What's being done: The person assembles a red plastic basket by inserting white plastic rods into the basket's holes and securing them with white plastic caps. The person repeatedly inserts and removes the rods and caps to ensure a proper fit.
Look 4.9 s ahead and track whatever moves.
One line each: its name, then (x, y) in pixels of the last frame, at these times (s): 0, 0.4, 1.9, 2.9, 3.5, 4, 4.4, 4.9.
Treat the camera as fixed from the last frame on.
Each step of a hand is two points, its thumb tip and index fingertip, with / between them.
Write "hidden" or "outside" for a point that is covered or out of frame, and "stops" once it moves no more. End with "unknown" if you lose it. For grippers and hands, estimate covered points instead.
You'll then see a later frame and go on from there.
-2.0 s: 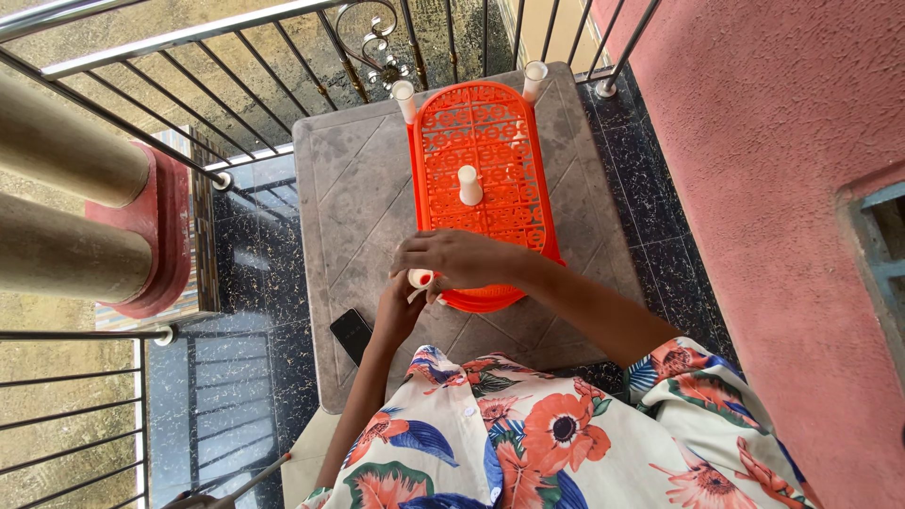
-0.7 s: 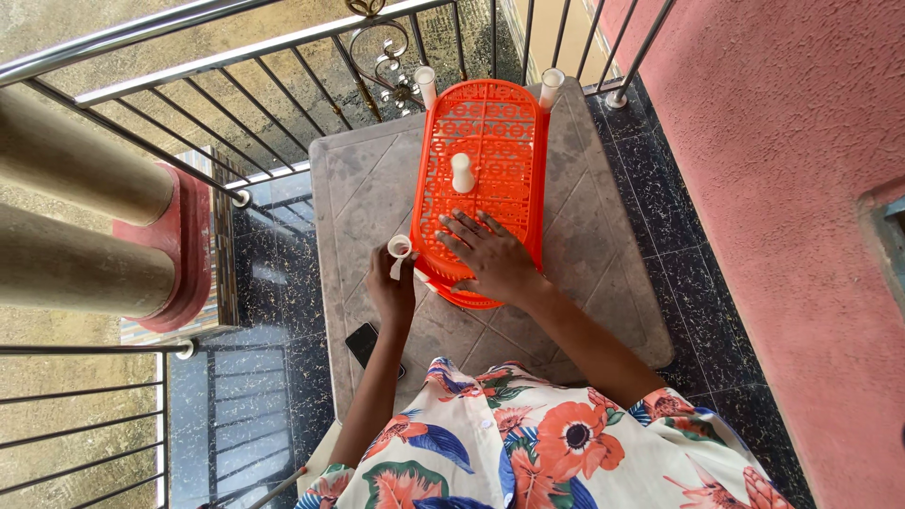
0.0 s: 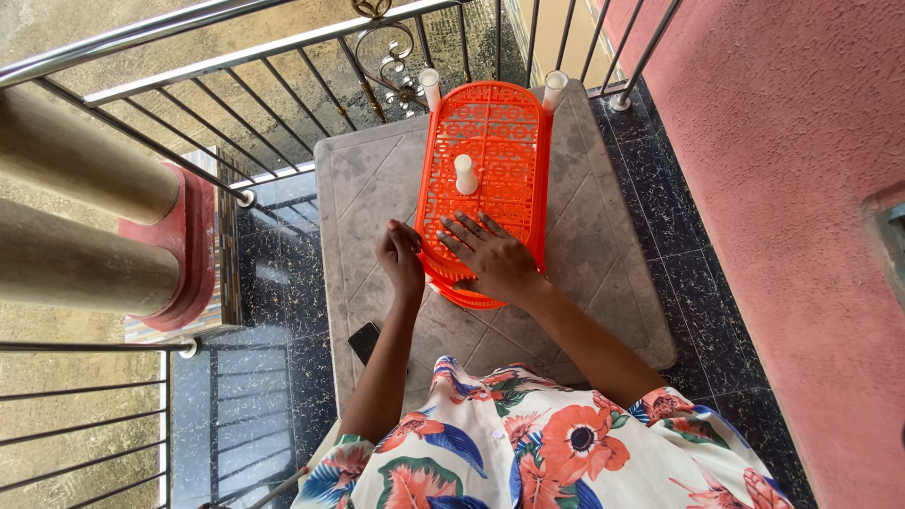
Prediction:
red three-tier plastic basket rack: (485, 189) (485, 189) (485, 189) (485, 189) (485, 189) (473, 186) (463, 178) (457, 171)
white plastic leg rod: (465, 174) (465, 174) (465, 174) (465, 174) (465, 174) (441, 175) (449, 177) (454, 191)
white plastic leg rod: hidden hidden hidden hidden (404, 244) (383, 227) (370, 213) (363, 199)
left hand: (392, 221)/(409, 238) (391, 220)/(407, 232) (397, 216)/(417, 230) (391, 220)/(412, 231) (455, 248)/(455, 237) (484, 271)/(485, 241) (468, 267)/(462, 228) (450, 252)/(444, 202)
right hand: (459, 285)/(442, 232) (458, 284)/(446, 233) (457, 280)/(449, 230) (458, 271)/(452, 237) (486, 200)/(495, 166) (436, 206)/(445, 160) (445, 193)/(456, 170) (445, 202)/(458, 178)

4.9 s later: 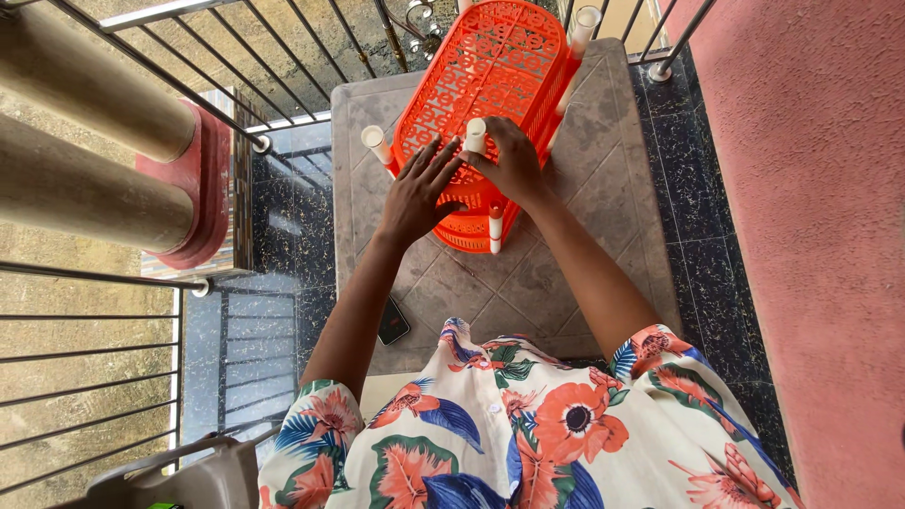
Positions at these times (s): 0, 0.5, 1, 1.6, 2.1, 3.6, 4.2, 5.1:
red three-tier plastic basket rack: (478, 120) (483, 123) (480, 124) (475, 127) (474, 162) (480, 181) stops
white plastic leg rod: (475, 137) (509, 113) (516, 131) (501, 145) (529, 131) (555, 211) stops
white plastic leg rod: (376, 141) (376, 140) (374, 142) (374, 147) (383, 76) (546, 48) (560, 57) (542, 52)
left hand: (462, 208)/(461, 152) (452, 199)/(463, 148) (465, 191)/(461, 150) (462, 229)/(443, 221) (478, 198)/(453, 163) (515, 168)/(502, 169) (526, 176)/(510, 171) (525, 174)/(509, 176)
right hand: (462, 154)/(478, 129) (515, 120)/(498, 122) (502, 137)/(515, 119) (484, 153)/(493, 124) (539, 118)/(533, 94) (564, 223)/(556, 195) (557, 230)/(584, 206) (570, 198)/(589, 202)

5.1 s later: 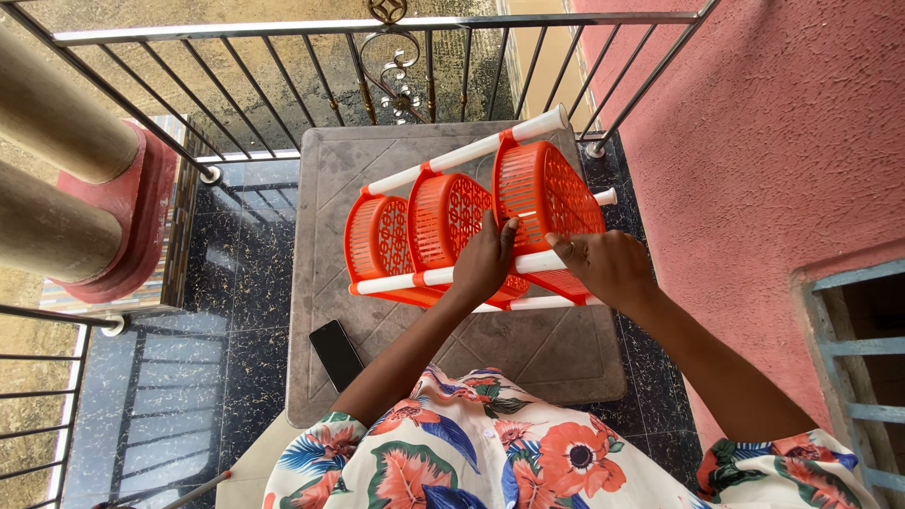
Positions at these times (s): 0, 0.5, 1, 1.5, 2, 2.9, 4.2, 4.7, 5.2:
red three-tier plastic basket rack: (470, 228) (470, 228) (467, 232) (460, 234) (452, 240) (459, 226) (456, 225) (463, 225) (467, 228)
white plastic leg rod: (540, 262) (536, 261) (543, 257) (543, 263) (539, 266) (533, 249) (544, 229) (551, 234) (565, 250)
white plastic leg rod: (539, 124) (544, 128) (531, 124) (512, 124) (493, 128) (527, 119) (515, 106) (529, 113) (546, 120)
left hand: (516, 222)/(497, 224) (510, 224)/(487, 214) (512, 222)/(494, 224) (538, 292)/(531, 235) (533, 285)/(520, 254) (525, 259)/(515, 208) (535, 250)/(527, 200) (549, 256)/(536, 197) (553, 265)/(544, 205)
right hand: (553, 247)/(567, 252) (562, 280)/(556, 244) (571, 278)/(564, 223) (566, 270)/(566, 244) (558, 268)/(555, 243) (544, 260)/(554, 226) (552, 228)/(571, 209) (552, 247)/(568, 207) (559, 258)/(581, 232)

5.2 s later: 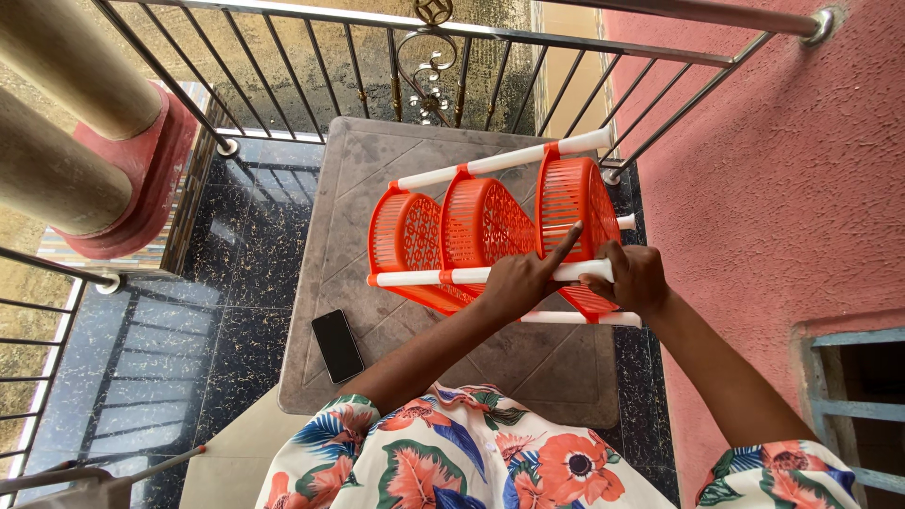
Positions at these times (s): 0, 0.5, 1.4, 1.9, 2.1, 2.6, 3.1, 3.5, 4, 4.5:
red three-tier plastic basket rack: (492, 236) (491, 231) (479, 233) (470, 242) (469, 240) (502, 233) (497, 277) (537, 229) (509, 230) (511, 235)
white plastic leg rod: (585, 270) (576, 250) (558, 232) (541, 230) (535, 226) (416, 155) (383, 238) (443, 296) (421, 293) (425, 287)
white plastic leg rod: (584, 141) (572, 129) (508, 110) (470, 116) (469, 112) (385, 141) (386, 295) hidden hidden hidden
left hand: (572, 284)/(572, 224) (529, 262)/(516, 250) (527, 262)/(508, 269) (519, 261)/(503, 270) (519, 256)/(503, 263) (456, 204)/(447, 223) (421, 241)/(423, 255) (453, 287)/(464, 299) (387, 224)/(379, 208) (423, 238)/(416, 219)
right hand: (579, 278)/(603, 255) (580, 271)/(592, 239) (564, 207)/(571, 210) (543, 182)/(553, 205) (539, 179)/(558, 209) (582, 266)/(614, 260) (581, 283)/(596, 263) (567, 229)/(595, 183) (484, 290)/(470, 250) (607, 301)/(623, 284)

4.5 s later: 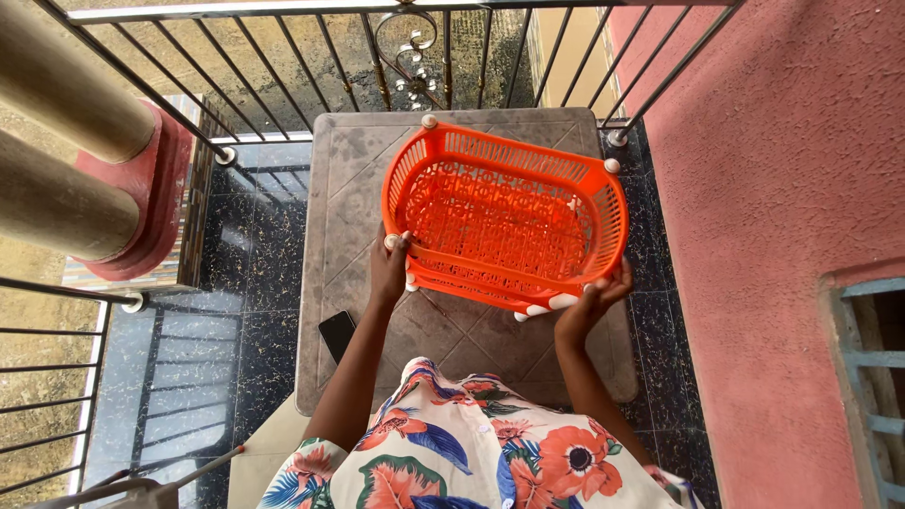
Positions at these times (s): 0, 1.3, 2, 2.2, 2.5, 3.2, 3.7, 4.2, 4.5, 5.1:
red three-tier plastic basket rack: (499, 219) (491, 197) (492, 195) (492, 196) (493, 202) (493, 202) (493, 196) (486, 196) stops
left hand: (407, 233)/(400, 214) (388, 291)/(370, 267) (363, 291)/(331, 273) (394, 230)/(367, 197) (414, 223)/(411, 215) (420, 250)/(420, 248) (376, 204)/(365, 165) (386, 204)/(376, 158) (382, 163)/(370, 133) (375, 150)/(403, 96)
right hand: (605, 280)/(623, 258) (557, 241)/(568, 236) (552, 241)/(564, 231) (553, 240)/(566, 229) (555, 245)/(570, 232) (556, 245)/(574, 231) (623, 221)/(631, 194) (592, 197)/(611, 151) (589, 152)/(619, 115) (584, 157)/(586, 108)

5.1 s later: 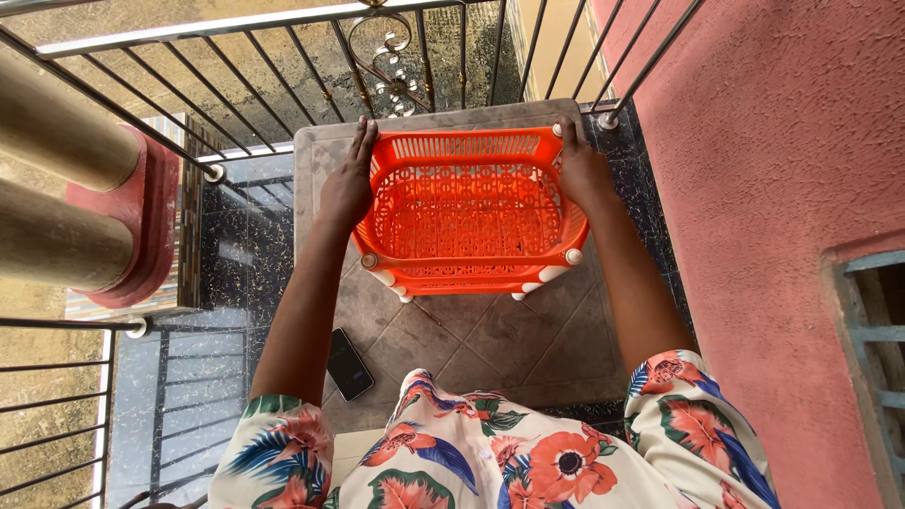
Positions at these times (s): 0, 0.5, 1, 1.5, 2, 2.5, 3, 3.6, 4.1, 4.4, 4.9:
white plastic leg rod: (406, 298) (407, 298) (409, 304) (406, 311) (404, 310) (400, 303) (402, 303) (407, 301) (410, 302) (413, 297) (423, 322)
left hand: (348, 181)/(372, 123) (346, 174)/(361, 115) (361, 176)/(345, 165) (431, 268)/(412, 264) (430, 271)/(404, 262) (316, 344)/(297, 333) (354, 405)/(354, 373) (336, 288)/(307, 264) (418, 263)/(394, 259) (424, 247)/(392, 246) (433, 227)/(394, 231)
right hand: (569, 167)/(566, 116) (554, 151)/(572, 110) (569, 217)/(578, 196) (553, 242)/(566, 227) (545, 236)/(555, 225) (539, 241)/(548, 238) (541, 240)/(548, 238) (545, 239)/(556, 237) (542, 240)/(569, 225) (539, 247)/(568, 226) (535, 240)/(547, 237)

